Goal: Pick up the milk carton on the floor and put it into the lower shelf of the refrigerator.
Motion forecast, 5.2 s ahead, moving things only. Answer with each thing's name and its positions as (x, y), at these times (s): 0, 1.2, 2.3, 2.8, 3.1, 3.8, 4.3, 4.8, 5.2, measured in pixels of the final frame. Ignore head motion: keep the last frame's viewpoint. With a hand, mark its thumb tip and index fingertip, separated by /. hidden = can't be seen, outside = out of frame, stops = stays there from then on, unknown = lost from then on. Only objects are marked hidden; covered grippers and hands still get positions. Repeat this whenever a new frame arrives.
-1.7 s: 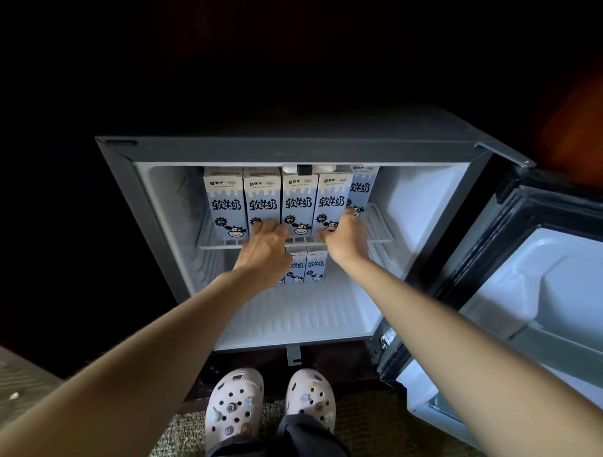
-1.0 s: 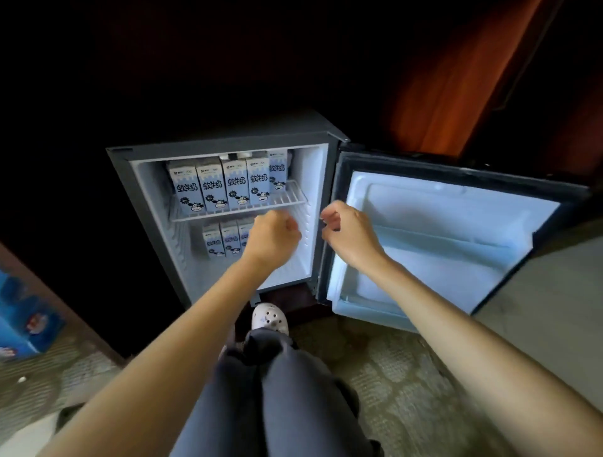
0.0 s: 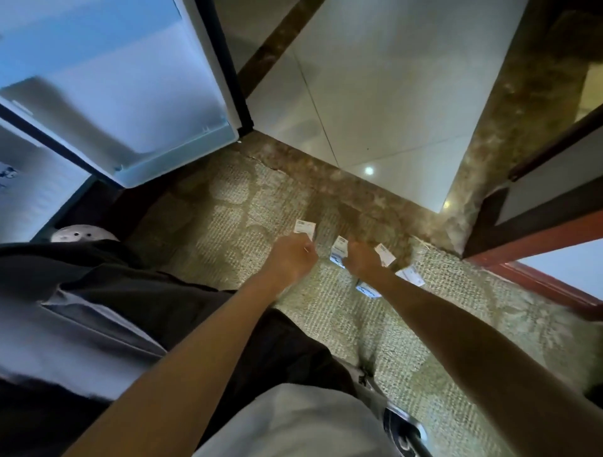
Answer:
blue and white milk carton: (339, 251) (306, 249) (206, 198) outside outside outside outside outside outside
blue and white milk carton: (367, 289) (367, 289) (252, 194) outside outside outside outside outside outside
left hand: (307, 246)/(310, 251) (308, 271)/(299, 248) (224, 205)/(202, 186) outside outside outside outside outside outside
right hand: (344, 257)/(351, 242) (325, 252)/(316, 228) (262, 200)/(261, 190) outside outside outside outside outside outside

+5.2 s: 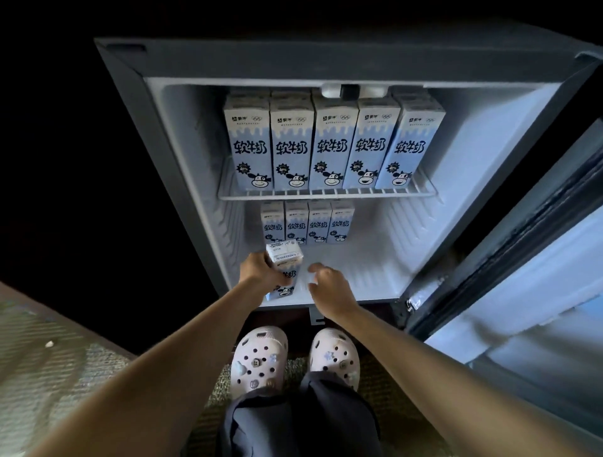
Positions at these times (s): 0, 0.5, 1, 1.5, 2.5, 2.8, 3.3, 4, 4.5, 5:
blue and white milk carton: (284, 268) (278, 253) (277, 239) (276, 234) stops
left hand: (294, 284)/(283, 262) (273, 259)/(279, 242) (270, 244)/(273, 233) (280, 250)/(273, 238) (317, 245)/(334, 244) outside unknown
right hand: (315, 282)/(308, 269) (285, 267)/(285, 258) (283, 254)/(281, 249) (287, 251)/(281, 248) (379, 291)/(366, 273) outside unknown

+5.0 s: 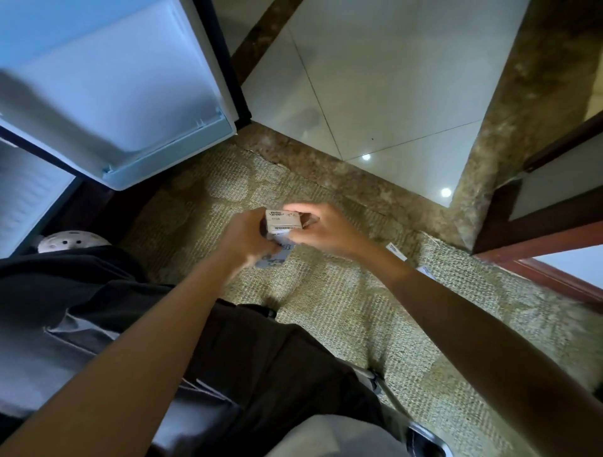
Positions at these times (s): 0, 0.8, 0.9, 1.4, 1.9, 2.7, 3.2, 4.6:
blue and white milk carton: (280, 235) (310, 253) (303, 251) (162, 186) outside outside outside outside
blue and white milk carton: (396, 252) (377, 256) (366, 253) (203, 180) outside outside outside outside
left hand: (277, 250)/(278, 226) (304, 262)/(298, 245) (296, 259)/(292, 242) (165, 192)/(148, 177) outside outside outside outside
right hand: (288, 234)/(279, 209) (375, 261)/(386, 243) (362, 253)/(375, 238) (204, 181)/(214, 168) outside outside outside outside

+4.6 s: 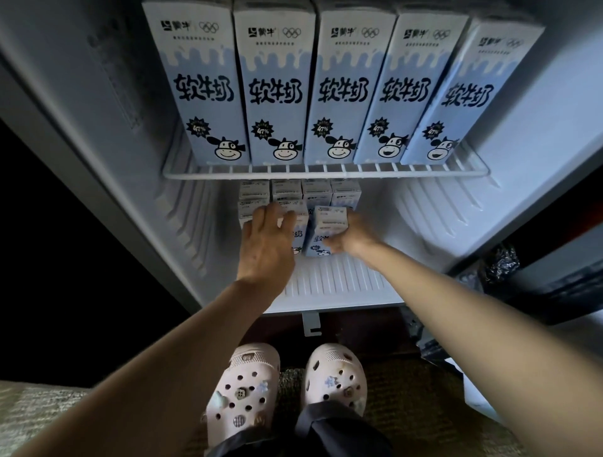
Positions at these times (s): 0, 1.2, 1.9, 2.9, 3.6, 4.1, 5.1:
left hand: (282, 236)/(288, 208) (272, 245)/(289, 212) (339, 265)/(335, 246) unknown
right hand: (325, 238)/(324, 220) (306, 239)/(322, 229) (386, 265)/(381, 253) unknown

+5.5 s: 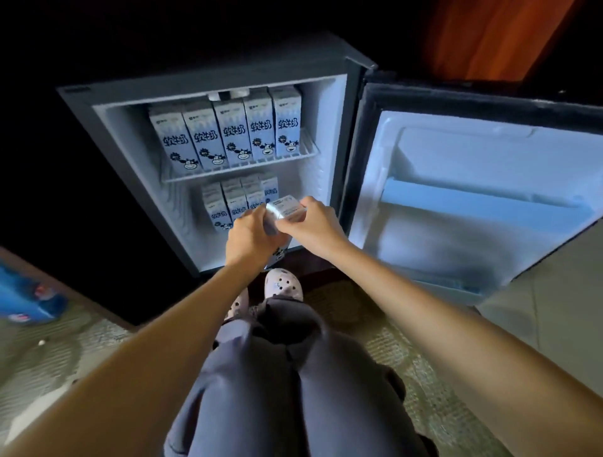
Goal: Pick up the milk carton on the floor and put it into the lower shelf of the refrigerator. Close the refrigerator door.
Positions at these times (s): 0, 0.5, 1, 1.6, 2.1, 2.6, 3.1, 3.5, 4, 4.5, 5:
blue and white milk carton: (284, 222) (261, 198) (271, 196) (267, 195) (269, 196) (273, 197) stops
mini refrigerator door: (476, 198) (476, 198) (476, 198) (476, 198) (476, 198) (476, 198) (476, 198) (476, 198) (476, 198) (476, 198) (430, 213)
left hand: (286, 235)/(271, 230) (243, 215)/(239, 205) (247, 208)/(252, 180) (247, 208)/(251, 180) (249, 204)/(253, 182) (246, 208)/(251, 180) (231, 215)/(220, 181) (228, 224)/(210, 192) (226, 201)/(229, 171) (384, 147)/(395, 120) (510, 116)/(514, 80)
right hand: (273, 220)/(288, 209) (264, 196)/(274, 201) (272, 194)/(280, 194) (273, 201)/(281, 191) (275, 208)/(280, 195) (276, 216)/(279, 208) (274, 213)/(282, 205) (267, 212)/(285, 201) (281, 191)/(279, 188) (503, 119)/(478, 121) (547, 108)/(562, 98)

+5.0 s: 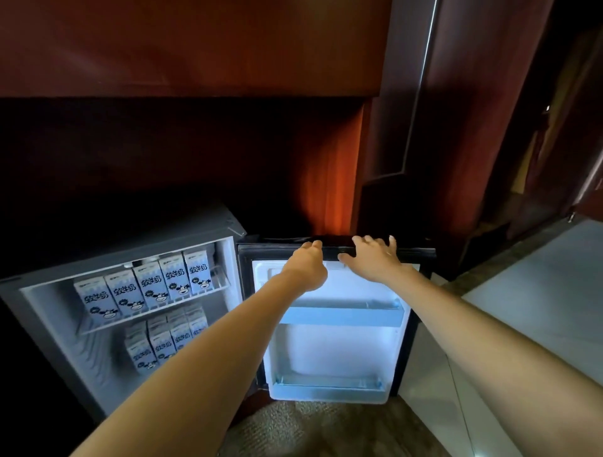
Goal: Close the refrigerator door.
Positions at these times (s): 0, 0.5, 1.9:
mini refrigerator door: (334, 318) (322, 353) (178, 336)
left hand: (310, 264)/(315, 240) (290, 287)/(304, 257) (22, 330)/(43, 278)
right hand: (341, 252)/(356, 242) (360, 277)/(351, 287) (116, 297)/(82, 268)

